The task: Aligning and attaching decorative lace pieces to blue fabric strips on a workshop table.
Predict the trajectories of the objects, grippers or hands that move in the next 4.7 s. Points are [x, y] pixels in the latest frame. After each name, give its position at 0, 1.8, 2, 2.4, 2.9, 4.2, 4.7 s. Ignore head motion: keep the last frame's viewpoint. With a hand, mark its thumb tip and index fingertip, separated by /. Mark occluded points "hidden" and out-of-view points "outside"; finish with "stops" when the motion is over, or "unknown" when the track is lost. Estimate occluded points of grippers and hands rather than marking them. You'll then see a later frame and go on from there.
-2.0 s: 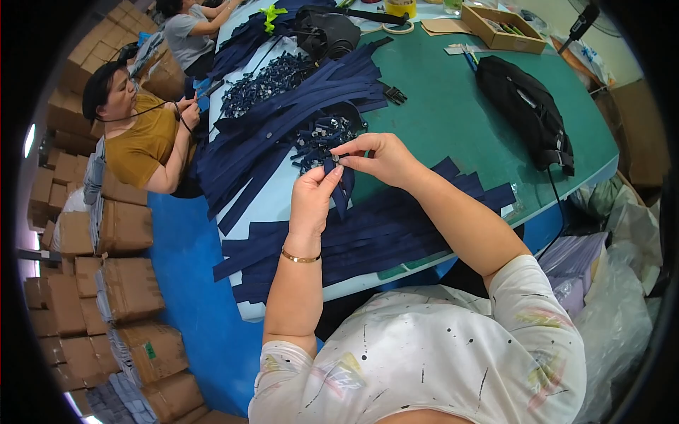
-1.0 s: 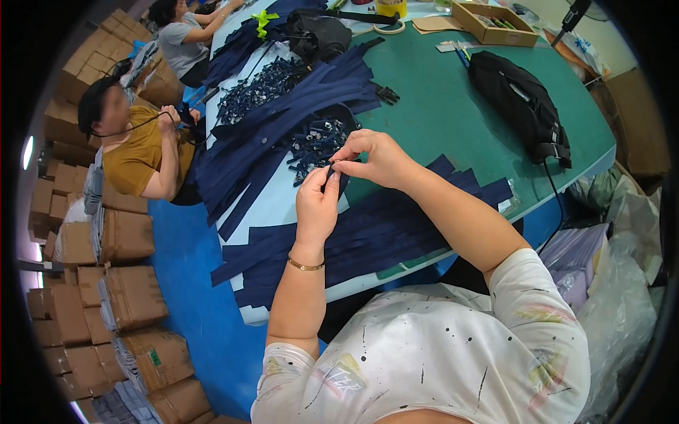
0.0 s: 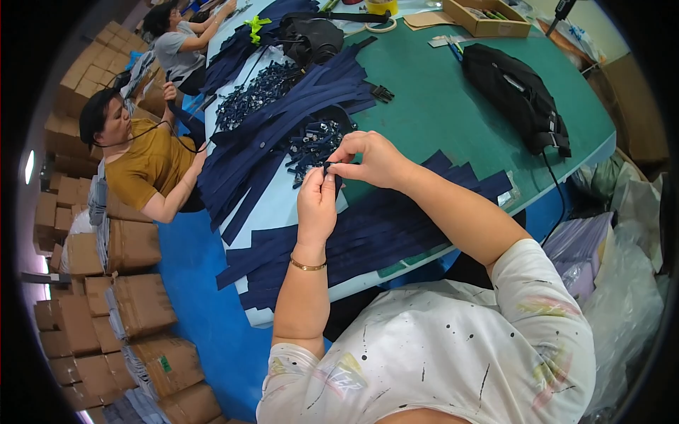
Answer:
navy zipper strip: [337, 185] [341, 152] [329, 148] [292, 115] [291, 99] hidden hidden
navy zipper strip: hidden hidden hidden hidden hidden [393, 187] [362, 147]
small metal zipper slider: [327, 165] hidden hidden [290, 115] hidden hidden hidden
left hand: [332, 173]/[339, 175] [334, 175]/[325, 185] [308, 181]/[306, 184] [238, 160]/[235, 166] [276, 125]/[248, 93] [377, 199]/[369, 193] [373, 155]/[376, 148]
right hand: [335, 171]/[337, 163] [355, 115]/[368, 105] [365, 101]/[381, 95] [366, 66]/[379, 60] [315, 58]/[325, 49] [426, 165]/[427, 153] [370, 119]/[360, 122]

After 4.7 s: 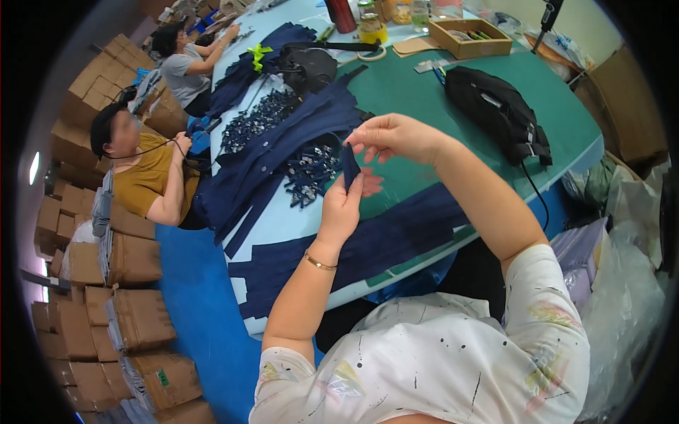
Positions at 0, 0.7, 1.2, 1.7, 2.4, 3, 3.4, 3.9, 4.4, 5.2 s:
navy zipper strip: [350, 167] [340, 193] [274, 221] [321, 213] [324, 218] [326, 219] [325, 212] [339, 194] [339, 199] [342, 202]
small metal zipper slider: hidden hidden hidden [333, 166] [318, 173] [319, 174] [317, 172] [302, 173] [306, 171] [311, 176]
left hand: [360, 174]/[364, 168] [319, 177]/[315, 174] [208, 204]/[218, 202] [300, 176]/[306, 175] [312, 182]/[314, 180] [319, 183]/[316, 182] [315, 183]/[311, 177] [301, 181]/[294, 167] [306, 180]/[302, 168] [309, 183]/[309, 166]
right hand: [355, 142]/[347, 145] [323, 167]/[318, 164] [338, 171]/[335, 165] [339, 168]/[338, 163] [324, 171]/[318, 170] [324, 172]/[317, 170] [320, 170]/[312, 168] [327, 164]/[325, 160] [316, 173]/[314, 169] [321, 175]/[324, 177]

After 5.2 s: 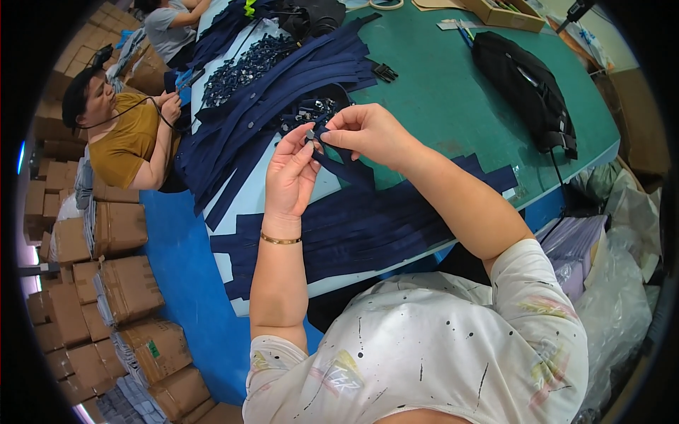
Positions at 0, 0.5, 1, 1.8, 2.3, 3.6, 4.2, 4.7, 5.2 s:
small metal zipper slider: [311, 136] [317, 135] [317, 133] [321, 133] [323, 129] [330, 140] [334, 141] stops
left hand: [307, 145]/[309, 123] [316, 147]/[316, 125] [319, 145]/[321, 137] [319, 146]/[323, 140] [333, 148]/[343, 148] [338, 152]/[343, 157] [339, 152]/[341, 148] [334, 153]/[346, 153] [330, 152]/[336, 149]
right hand: [324, 135]/[327, 137] [328, 134]/[330, 135] [330, 139]/[325, 119] [334, 144]/[317, 126] [336, 140]/[320, 122] [337, 145]/[336, 138] [344, 146]/[339, 137] [350, 150]/[336, 134] [345, 148]/[332, 139]

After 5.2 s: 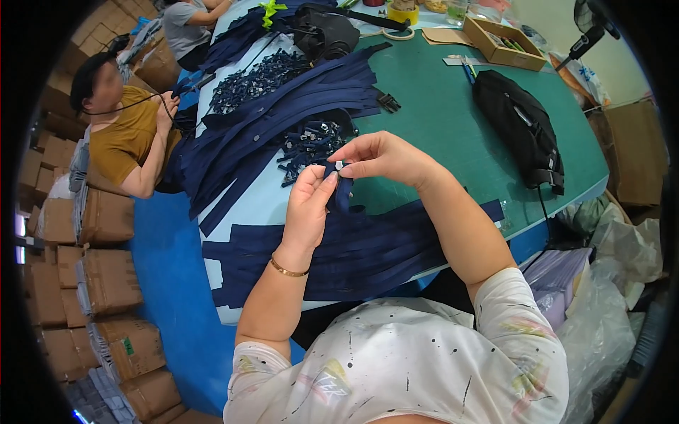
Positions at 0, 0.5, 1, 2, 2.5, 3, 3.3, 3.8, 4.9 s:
navy zipper strip: [344, 197] [339, 199] [340, 200] [345, 202] [348, 208] [349, 211] [346, 208] [345, 210] [341, 207]
left hand: [330, 174]/[336, 172] [331, 174]/[337, 168] [331, 175]/[337, 171] [335, 178]/[342, 179] [341, 184]/[346, 188] [341, 183]/[346, 188] [340, 181]/[346, 185] [339, 179]/[346, 184] [334, 174]/[341, 180]

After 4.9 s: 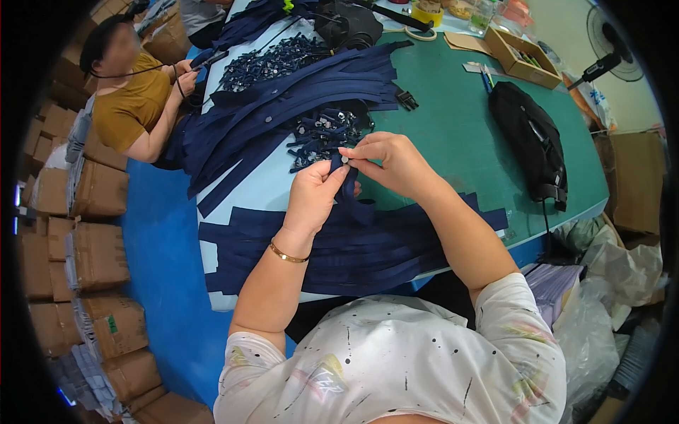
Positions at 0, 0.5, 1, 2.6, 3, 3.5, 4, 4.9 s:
small metal zipper slider: [345, 159] [344, 159] [346, 154] [346, 152] [346, 148] [352, 145] [351, 157] [348, 161]
right hand: [354, 164]/[342, 152] [354, 162]/[352, 153] [350, 159]/[354, 153] [350, 161]/[348, 154] [349, 154]/[348, 150] [357, 146]/[355, 147] [353, 155]/[350, 153] [355, 165]/[349, 158]

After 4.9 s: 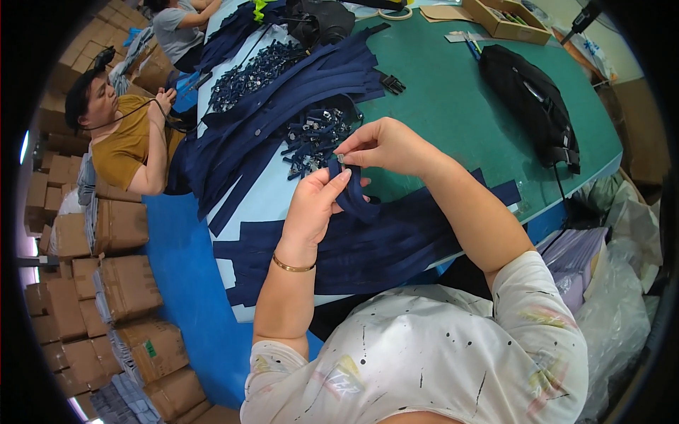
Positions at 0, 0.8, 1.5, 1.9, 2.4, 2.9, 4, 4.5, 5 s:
navy zipper strip: [355, 199] [352, 202] [349, 204] [347, 198] [348, 199] [345, 204] [311, 117] hidden hidden
small metal zipper slider: [341, 158] [341, 160] [331, 163] [334, 156] [338, 154] [342, 160] [293, 139] hidden hidden
navy zipper strip: hidden hidden hidden hidden hidden hidden [376, 283] [344, 298] [318, 309]
left hand: [346, 170]/[357, 172] [347, 167]/[355, 175] [340, 165]/[351, 171] [340, 163]/[352, 167] [339, 166]/[351, 168] [341, 167]/[354, 170] [277, 163]/[279, 146] [219, 152]/[199, 141] [232, 161]/[210, 143]
right hand: [348, 161]/[341, 154] [346, 157]/[344, 153] [340, 164]/[343, 159] [339, 157]/[342, 151] [342, 161]/[337, 150] [344, 168]/[342, 160] [389, 39]/[381, 44] [389, 328]/[376, 328] [334, 321]/[329, 316]

